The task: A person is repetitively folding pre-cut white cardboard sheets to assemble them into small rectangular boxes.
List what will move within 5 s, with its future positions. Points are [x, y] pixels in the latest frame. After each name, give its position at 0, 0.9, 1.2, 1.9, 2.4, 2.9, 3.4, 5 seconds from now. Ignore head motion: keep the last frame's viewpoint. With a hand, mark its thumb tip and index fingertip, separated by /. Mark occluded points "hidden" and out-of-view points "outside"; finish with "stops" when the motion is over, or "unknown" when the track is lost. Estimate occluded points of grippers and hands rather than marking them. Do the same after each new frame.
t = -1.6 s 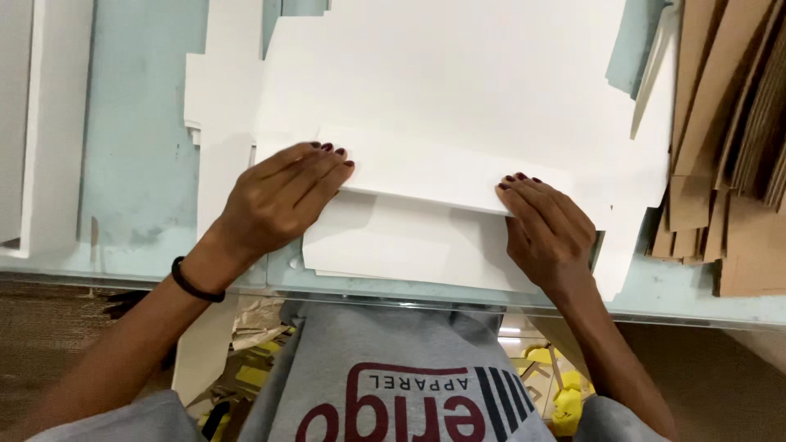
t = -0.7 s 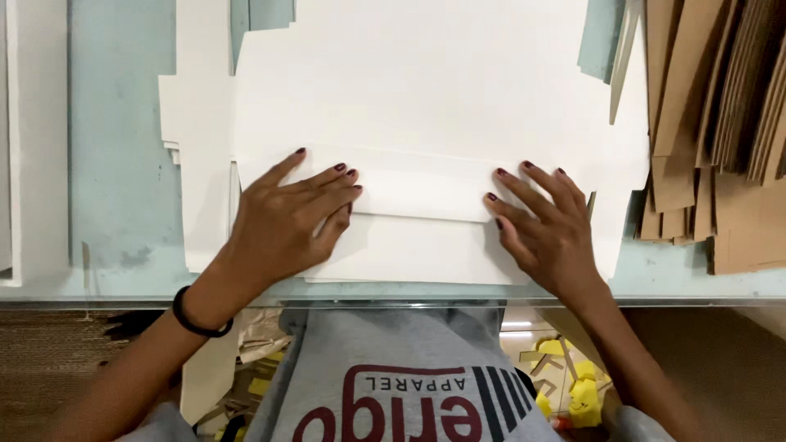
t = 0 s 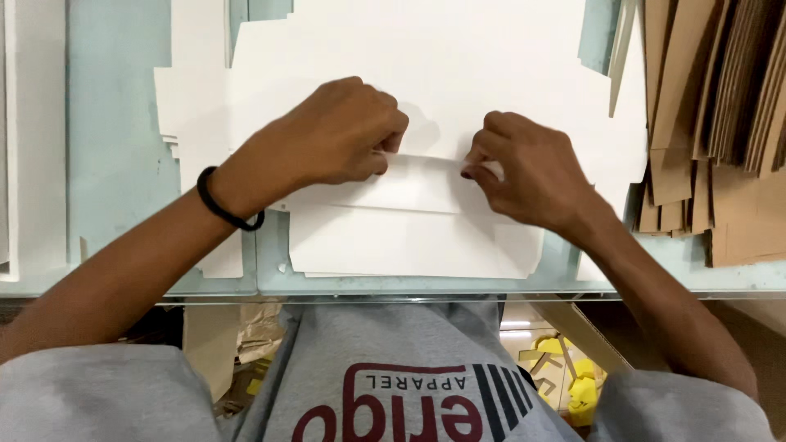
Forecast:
white die-cut cardboard box blank: [420, 104] [416, 101] [413, 102] [411, 104] [413, 99] [404, 93] [419, 94] [390, 111]
left hand: [374, 155]/[376, 156] [447, 191]/[393, 189] [439, 192]/[397, 182] [450, 184]/[422, 175] [450, 168]/[423, 164] [397, 105]/[417, 66] [390, 91]/[386, 56] [298, 230]/[241, 140]
right hand: [470, 167]/[478, 165] [467, 146]/[503, 197] [460, 159]/[494, 201] [472, 155]/[492, 198] [479, 143]/[495, 184] [432, 128]/[441, 72] [483, 152]/[502, 75] [500, 203]/[497, 131]

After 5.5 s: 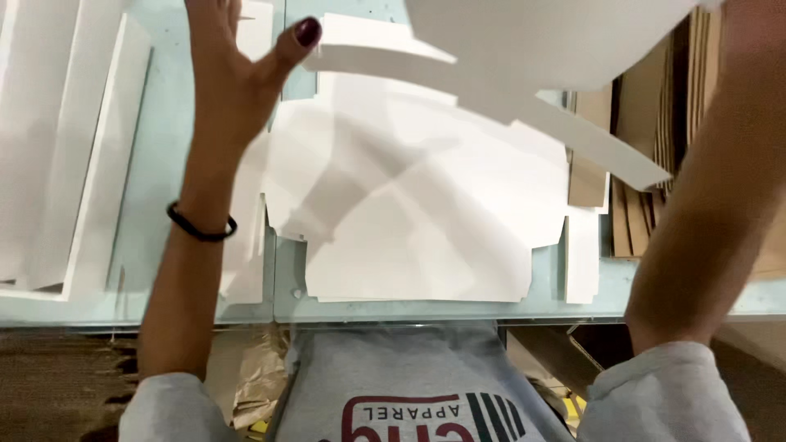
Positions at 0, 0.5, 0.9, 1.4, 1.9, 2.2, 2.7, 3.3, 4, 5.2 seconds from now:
white die-cut cardboard box blank: [401, 142] [409, 127] [415, 116] [414, 127] [413, 133] [415, 142] [415, 138] [416, 138] [424, 131] [425, 120]

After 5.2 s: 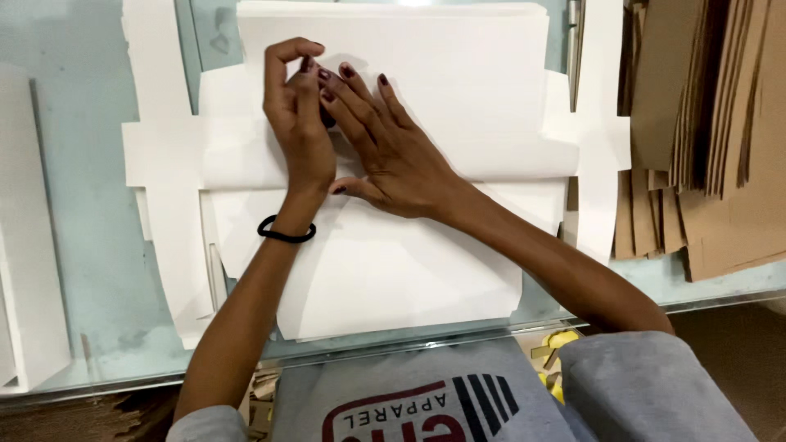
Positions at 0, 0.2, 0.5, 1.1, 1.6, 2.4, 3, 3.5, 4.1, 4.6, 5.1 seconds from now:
white die-cut cardboard box blank: [391, 141] [390, 149] [387, 144] [400, 161] [385, 156] [389, 142] [391, 135] [384, 145] [382, 141] [386, 137] [393, 136]
left hand: [307, 66]/[316, 59] [294, 65]/[303, 66] [219, 73]/[230, 74] [303, 164]/[292, 136] [298, 266]/[328, 249] [319, 215]/[270, 166] [358, 212]/[347, 166] [345, 200]/[349, 173] [341, 200]/[352, 173] [400, 196]/[411, 184] [405, 203]/[412, 184]
right hand: [330, 190]/[326, 97] [402, 165]/[418, 81] [510, 130]/[540, 65] [561, 156]/[579, 109] [501, 276]/[470, 250] [500, 198]/[548, 210] [493, 158]/[551, 90] [372, 216]/[355, 199] [427, 203]/[409, 191] [427, 205]/[415, 193] [495, 199]/[487, 198]

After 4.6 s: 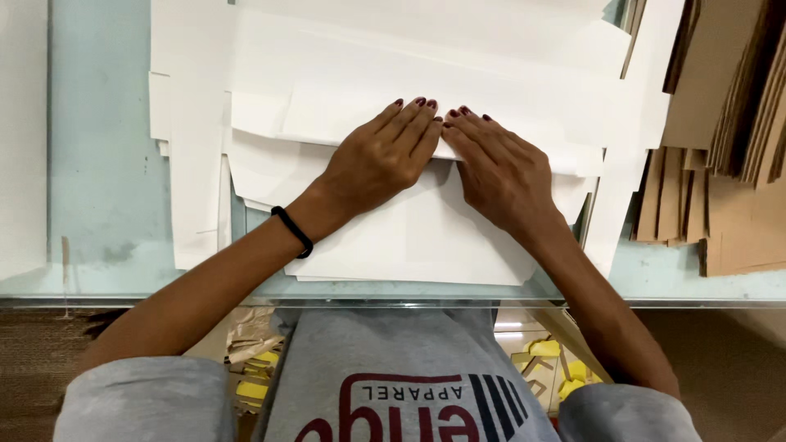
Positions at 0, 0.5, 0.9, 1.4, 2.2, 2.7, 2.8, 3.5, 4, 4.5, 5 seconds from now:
white die-cut cardboard box blank: [424, 64] [430, 67] [425, 60] [421, 61] [430, 78] [429, 77] [426, 77] [423, 79] [417, 78] [418, 76] [426, 85]
left hand: [426, 137]/[440, 123] [429, 146]/[440, 125] [413, 134]/[436, 119] [330, 141]/[328, 132] [388, 146]/[397, 97] [401, 119]/[403, 81] [396, 110]/[404, 82] [398, 161]/[427, 124] [418, 201]/[433, 131] [438, 193]/[427, 127] [460, 128]/[432, 139]
right hand: [455, 146]/[445, 129] [525, 151]/[518, 146] [527, 145]/[517, 143] [519, 156]/[511, 150] [474, 143]/[483, 74] [474, 140]/[483, 93] [474, 138]/[498, 113] [499, 171]/[477, 141] [493, 145]/[483, 157] [485, 115]/[494, 162] [481, 121]/[497, 170]

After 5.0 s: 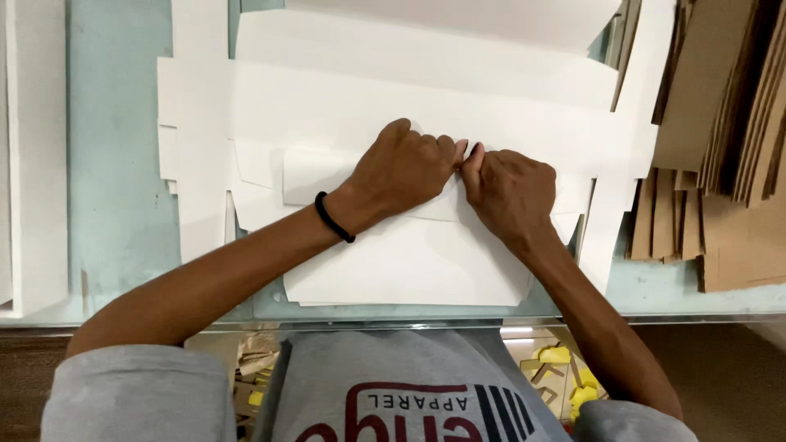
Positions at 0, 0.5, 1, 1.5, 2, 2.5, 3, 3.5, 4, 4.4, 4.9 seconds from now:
white die-cut cardboard box blank: [420, 113] [420, 113] [417, 116] [417, 122] [406, 109] [416, 114] [414, 121] [438, 125] [431, 88] [437, 104] [417, 92]
left hand: [455, 153]/[428, 163] [464, 152]/[431, 163] [443, 147]/[397, 158] [403, 127]/[347, 157] [431, 105]/[438, 93] [383, 86]/[380, 67] [280, 76]/[275, 59] outside [264, 125]/[285, 104] [349, 170]/[335, 207] [333, 250]/[346, 207]
right hand: [475, 147]/[492, 192] [504, 124]/[522, 180] [506, 125]/[520, 179] [503, 127]/[523, 177] [506, 123]/[522, 172] [407, 163]/[417, 96] [509, 171]/[494, 146] [445, 246]/[443, 187] [639, 122]/[664, 7] [514, 251]/[450, 231] [480, 239]/[461, 228]

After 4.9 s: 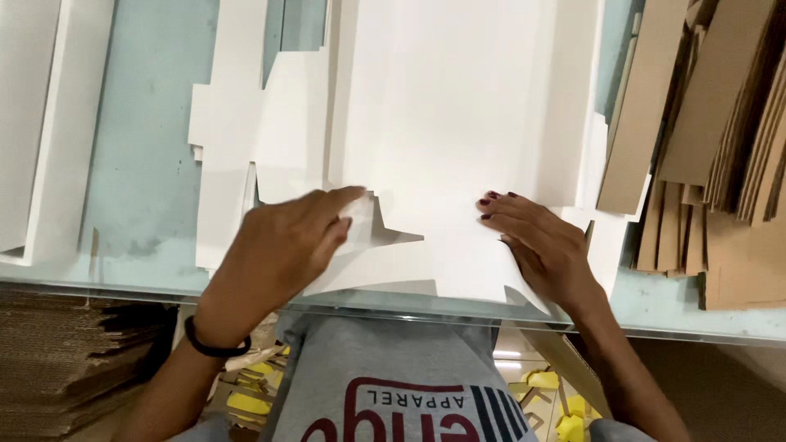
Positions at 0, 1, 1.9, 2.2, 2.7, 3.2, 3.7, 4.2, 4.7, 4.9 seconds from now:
white die-cut cardboard box blank: [448, 86] [473, 71] [466, 78] [468, 90] [458, 105] [456, 101] [450, 109] stops
left hand: [352, 229]/[368, 189] [443, 221]/[448, 170] [396, 198]/[403, 171] [400, 145]/[413, 144] [417, 205]/[417, 220] [408, 226]/[414, 223] [418, 219]/[408, 213] [425, 215]/[428, 190] [427, 172]/[415, 184] [425, 209]/[416, 198]
right hand: [494, 233]/[476, 221] [494, 217]/[498, 192] [496, 222]/[496, 199] [515, 179]/[537, 141] [481, 256]/[464, 224] [468, 251]/[447, 227] [460, 225]/[450, 218] [457, 221]/[447, 197] [466, 186]/[457, 182] [451, 220]/[454, 200]

